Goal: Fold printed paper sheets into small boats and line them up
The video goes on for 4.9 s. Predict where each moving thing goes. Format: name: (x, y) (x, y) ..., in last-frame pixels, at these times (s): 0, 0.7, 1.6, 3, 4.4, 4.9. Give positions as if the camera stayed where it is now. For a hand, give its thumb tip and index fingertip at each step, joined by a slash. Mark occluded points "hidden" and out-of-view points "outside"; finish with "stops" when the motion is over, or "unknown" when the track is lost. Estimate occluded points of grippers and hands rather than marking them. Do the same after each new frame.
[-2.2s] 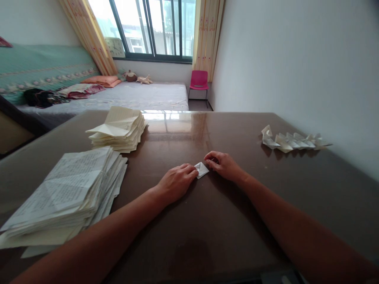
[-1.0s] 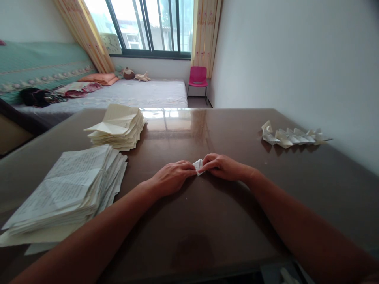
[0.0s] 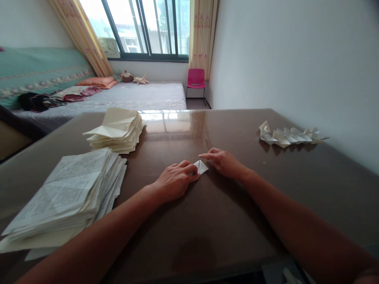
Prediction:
left hand: (194, 181)/(201, 178) (192, 175)/(198, 177) (198, 177)/(200, 161) (196, 166)/(199, 165) (188, 159)/(184, 161) (191, 165)/(192, 165)
right hand: (212, 161)/(199, 159) (201, 171)/(202, 165) (202, 179)/(200, 166) (200, 167)/(202, 166) (213, 162)/(211, 159) (202, 171)/(200, 163)

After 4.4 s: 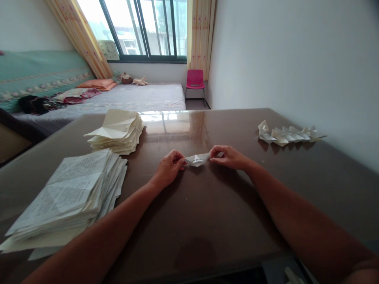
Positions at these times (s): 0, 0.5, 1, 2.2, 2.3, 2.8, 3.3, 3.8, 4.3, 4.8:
small folded printed paper boat: (197, 160) (200, 165) (198, 165) (198, 166) (198, 165) (198, 166) (198, 167) (201, 172) stops
left hand: (188, 159)/(184, 161) (191, 165)/(192, 165) (189, 165)/(190, 166) (197, 171)/(193, 174) (196, 170)/(192, 174) (195, 172)/(189, 173) (197, 173)/(198, 162) (197, 176)/(200, 164) (199, 175)/(200, 167) (199, 176)/(200, 168)
right hand: (212, 161)/(211, 158) (202, 170)/(199, 162) (204, 164)/(204, 165) (203, 171)/(202, 173) (203, 171)/(204, 172) (204, 172)/(209, 172) (204, 174)/(208, 172) (202, 169)/(204, 168) (207, 171)/(202, 169) (204, 171)/(203, 171)

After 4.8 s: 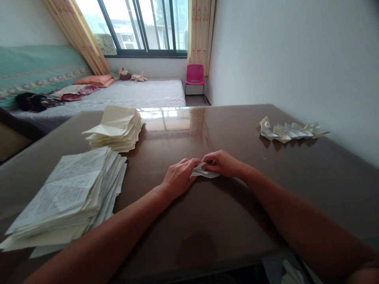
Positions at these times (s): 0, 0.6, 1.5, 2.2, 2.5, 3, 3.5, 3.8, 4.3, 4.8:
small folded printed paper boat: (204, 170) (203, 164) (200, 158) (199, 158) (201, 157) (202, 156) (200, 162) (201, 162) (196, 163) (197, 159)
left hand: (199, 174)/(200, 165) (200, 168)/(199, 162) (197, 163)/(196, 164) (199, 168)/(196, 167) (201, 169)/(196, 165) (198, 163)/(196, 164) (191, 162)/(191, 166) (194, 168)/(195, 162) (195, 169)/(197, 159) (192, 162)/(195, 157)
right hand: (204, 168)/(203, 168) (211, 171)/(201, 160) (203, 163)/(203, 160) (203, 156)/(204, 161) (200, 164)/(201, 164) (208, 150)/(211, 155) (207, 162)/(209, 162) (207, 169)/(202, 156) (202, 164)/(201, 164) (200, 162)/(200, 160)

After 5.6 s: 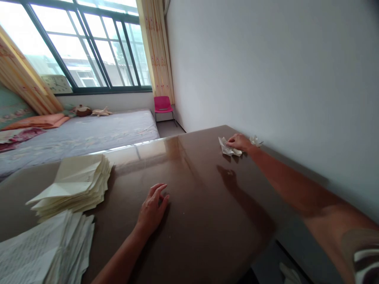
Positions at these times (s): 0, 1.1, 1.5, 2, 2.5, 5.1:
small folded printed paper boat: (227, 145) (219, 143) stops
white printed paper sheet: (27, 252) (27, 252) (27, 252) (27, 252) (27, 252) outside
left hand: (167, 195)/(167, 187) (167, 194)/(169, 191) (167, 194)/(170, 192) (167, 194)/(170, 193) (168, 199)/(173, 196) (72, 231)/(80, 217)
right hand: (227, 144)/(228, 140) (220, 134)/(223, 135) (225, 143)/(227, 140) (222, 136)/(227, 134) (183, 202)/(189, 204) (184, 202)/(185, 202)

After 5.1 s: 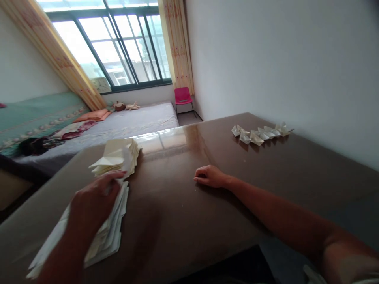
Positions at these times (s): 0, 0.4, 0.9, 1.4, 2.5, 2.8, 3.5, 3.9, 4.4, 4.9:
white printed paper sheet: (74, 221) (192, 176) (187, 173) (183, 170) (184, 170) (184, 171) (184, 169) stops
left hand: (113, 185)/(118, 177) (175, 184)/(183, 185) (174, 188)/(181, 183) (171, 174)/(167, 165) (176, 176)/(176, 172) (176, 176)/(176, 172) (186, 183)/(188, 174) (185, 183)/(187, 174) (178, 182)/(182, 175) (177, 178)/(179, 176)
right hand: (195, 180)/(197, 181) (202, 175)/(193, 162) (196, 174)/(195, 174) (192, 165)/(195, 166) (193, 165)/(191, 165) (192, 164)/(191, 164) (192, 163)/(191, 162) (190, 175)/(188, 174) (196, 172)/(196, 173) (195, 171)/(196, 171)

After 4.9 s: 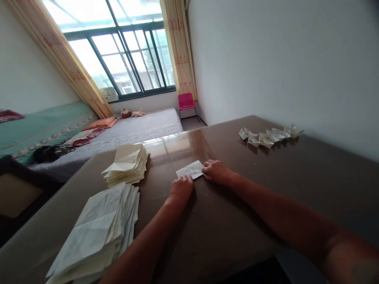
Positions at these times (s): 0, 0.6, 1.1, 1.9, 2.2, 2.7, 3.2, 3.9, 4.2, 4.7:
left hand: (187, 183)/(189, 180) (195, 180)/(198, 177) (192, 181)/(196, 177) (192, 179)/(194, 176) (193, 180)/(195, 178) (193, 181)/(194, 178) (197, 185)/(197, 178) (196, 185)/(195, 179) (196, 185)/(194, 178) (194, 183)/(192, 184)
right hand: (205, 175)/(206, 175) (201, 177)/(201, 177) (203, 175)/(204, 178) (200, 168)/(203, 170) (201, 169)/(202, 167) (201, 170)/(201, 165) (201, 170)/(200, 163) (200, 184)/(196, 179) (205, 184)/(198, 179) (211, 180)/(205, 175)

